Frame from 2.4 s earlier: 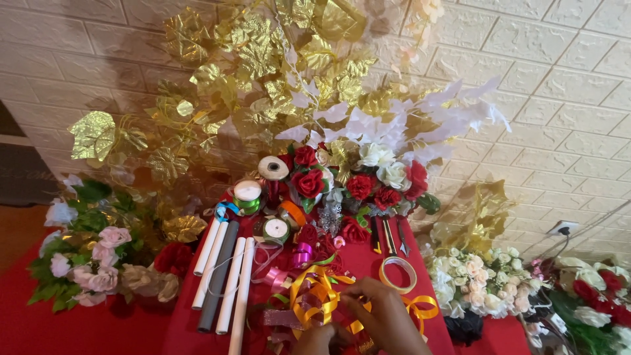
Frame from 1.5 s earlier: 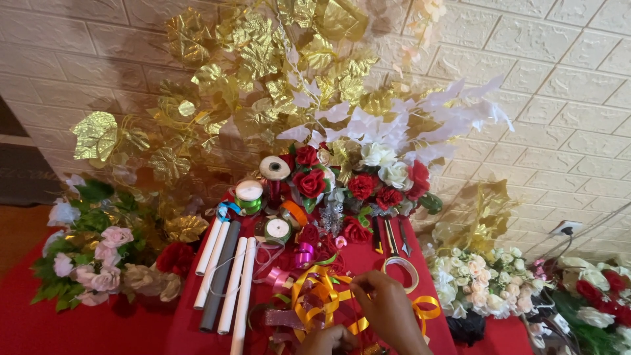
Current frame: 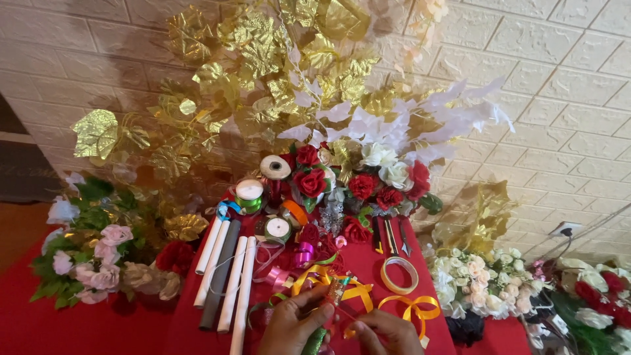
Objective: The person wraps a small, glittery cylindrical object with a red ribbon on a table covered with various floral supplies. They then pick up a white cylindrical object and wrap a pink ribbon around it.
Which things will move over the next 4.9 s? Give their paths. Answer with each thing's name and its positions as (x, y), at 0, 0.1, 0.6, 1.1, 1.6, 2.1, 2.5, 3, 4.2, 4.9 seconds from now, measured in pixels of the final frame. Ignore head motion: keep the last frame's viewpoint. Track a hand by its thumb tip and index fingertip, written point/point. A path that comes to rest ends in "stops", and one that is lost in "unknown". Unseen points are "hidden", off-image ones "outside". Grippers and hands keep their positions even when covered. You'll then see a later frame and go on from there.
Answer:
green and gold glittery tube: (321, 325) (321, 325) (323, 324) (323, 322) (326, 326) (327, 323) (327, 318) (326, 317) (325, 319) (307, 306)
red ribbon: (335, 312) (335, 311) (338, 310) (332, 312) (333, 317) (330, 317) (328, 314) (326, 313) (325, 318) (306, 304)
left hand: (331, 306)/(329, 285) (331, 306)/(331, 285) (330, 303)/(330, 285) (334, 307)/(328, 286) (330, 298)/(333, 289) (324, 293)/(334, 290) (320, 296)/(325, 287) (315, 295)/(310, 288) (312, 293)/(304, 285) (297, 281)/(295, 280)
right hand: (354, 323)/(350, 330) (356, 323)/(353, 330) (362, 328)/(357, 330) (351, 324)/(349, 305) (342, 319)/(342, 304) (349, 314)/(341, 307) (349, 313)/(340, 307) (345, 312)/(340, 307) (347, 310)/(342, 305) (313, 339)/(316, 316)

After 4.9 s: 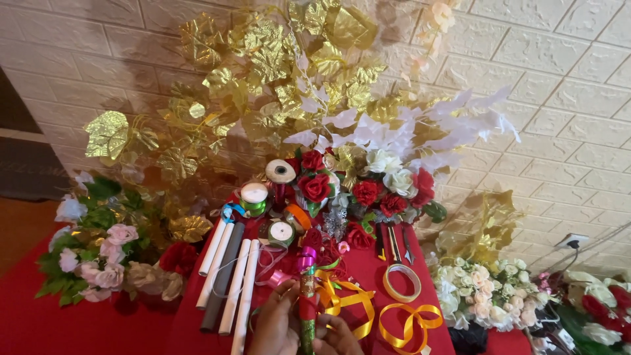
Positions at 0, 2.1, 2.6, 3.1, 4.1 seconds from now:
green and gold glittery tube: (308, 310) (326, 277) (348, 277) stops
red ribbon: (308, 308) hidden (355, 319) (350, 313) (343, 317)
left hand: (299, 284)/(297, 283) (354, 308)/(345, 299) (324, 288)/(312, 246) (353, 305)/(355, 295) (350, 304)/(351, 297)

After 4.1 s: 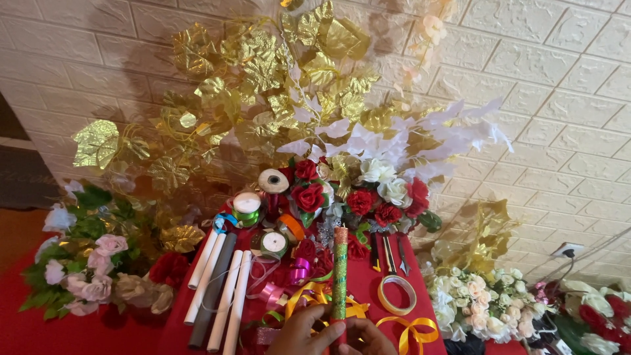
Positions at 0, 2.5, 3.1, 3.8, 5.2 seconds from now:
green and gold glittery tube: (339, 294) (370, 346) stops
red ribbon: (338, 333) outside outside outside outside
left hand: (344, 321)/(346, 313) outside outside outside outside/(364, 348)
right hand: (339, 346)/(340, 325) outside outside outside outside

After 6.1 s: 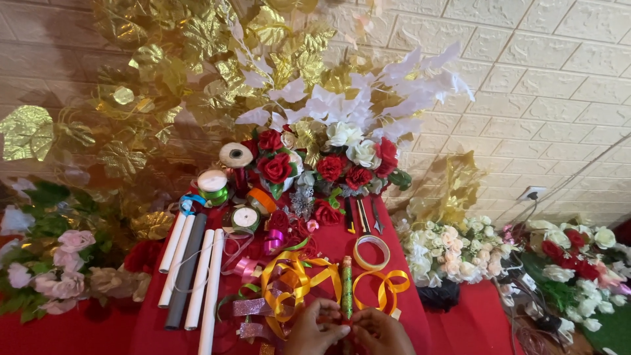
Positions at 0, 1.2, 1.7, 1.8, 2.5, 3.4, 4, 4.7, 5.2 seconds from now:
green and gold glittery tube: (347, 301) (347, 301) (347, 301) (347, 301) (347, 301) (353, 297) (374, 255) (338, 309) (335, 294)
red ribbon: (347, 328) (349, 331) (348, 330) (348, 330) (346, 330) (362, 302) (378, 273) hidden hidden
long yellow satin ribbon: (294, 283) (294, 283) (294, 283) (294, 283) (294, 283) (307, 289) (289, 295) (288, 293) (285, 292)
left hand: (348, 329)/(340, 310) (347, 329)/(349, 331) (334, 324)/(336, 323) (332, 324)/(334, 323) (310, 330)/(320, 332) (298, 297)/(299, 294) (277, 283)/(270, 253) (271, 288)/(267, 268) (263, 280)/(260, 267)
right hand: (352, 328)/(351, 322) (348, 340)/(348, 332) (377, 348)/(374, 347) (377, 347)/(379, 348) (402, 354)/outside (354, 318)/(368, 310) (376, 262)/(385, 246) (347, 328)/(360, 319) (337, 297)/(343, 292)

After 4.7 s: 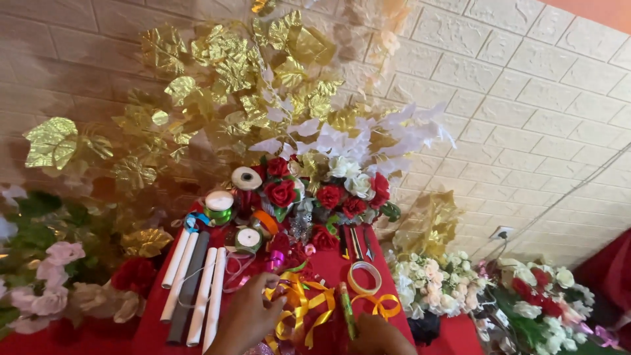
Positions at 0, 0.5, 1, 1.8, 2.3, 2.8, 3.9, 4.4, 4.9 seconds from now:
green and gold glittery tube: (349, 318) (346, 304) (346, 311) (346, 311) (346, 311) (346, 311) (346, 311) (346, 311) hidden
white tube: (202, 297) (202, 297) (202, 297) (202, 297) (202, 297) (205, 291) (202, 285) (297, 292) (349, 282)
left hand: (286, 298)/(280, 281) (280, 290)/(275, 280) (255, 308)/(251, 290) (228, 292)/(222, 280) (182, 292)/(191, 296) (197, 315)/(195, 313) (204, 258)/(192, 243) (276, 275)/(283, 267) (247, 283)/(247, 278)
right hand: (348, 342)/(358, 335) (338, 314)/(343, 310) (355, 291)/(355, 289) (355, 311)/(359, 307) (358, 305)/(359, 299) (351, 309)/(354, 300) (339, 313)/(341, 300) (304, 324)/(294, 313) (347, 279)/(340, 285)

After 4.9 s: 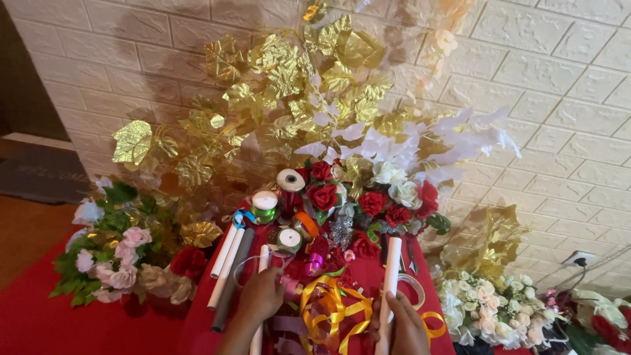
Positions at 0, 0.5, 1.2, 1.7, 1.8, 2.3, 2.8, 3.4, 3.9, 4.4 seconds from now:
white tube: (389, 294) (390, 296) (390, 296) (411, 307) (414, 305) (411, 299) (400, 293) (401, 296) (397, 293) (381, 300)
pink satin ribbon: (290, 286) (302, 261) (352, 297) (351, 295) (354, 300) (356, 293) (353, 296) (352, 295) (320, 287) (325, 318)
left hand: (286, 283)/(287, 278) (299, 261)/(299, 252) (337, 313)/(345, 297) (307, 308)/(324, 288) (312, 311)/(327, 295) (328, 308)/(334, 297) (324, 291)/(329, 291) (333, 293)/(338, 299) (291, 275)/(297, 288) (329, 290)/(330, 299)
right hand: (388, 291)/(380, 296) (386, 297)/(384, 293) (359, 300)/(372, 302) (394, 295)/(406, 292) (400, 293)/(411, 291) (379, 315)/(395, 307) (363, 314)/(384, 310) (370, 304)/(387, 304) (368, 308)/(377, 305) (341, 326)/(356, 313)

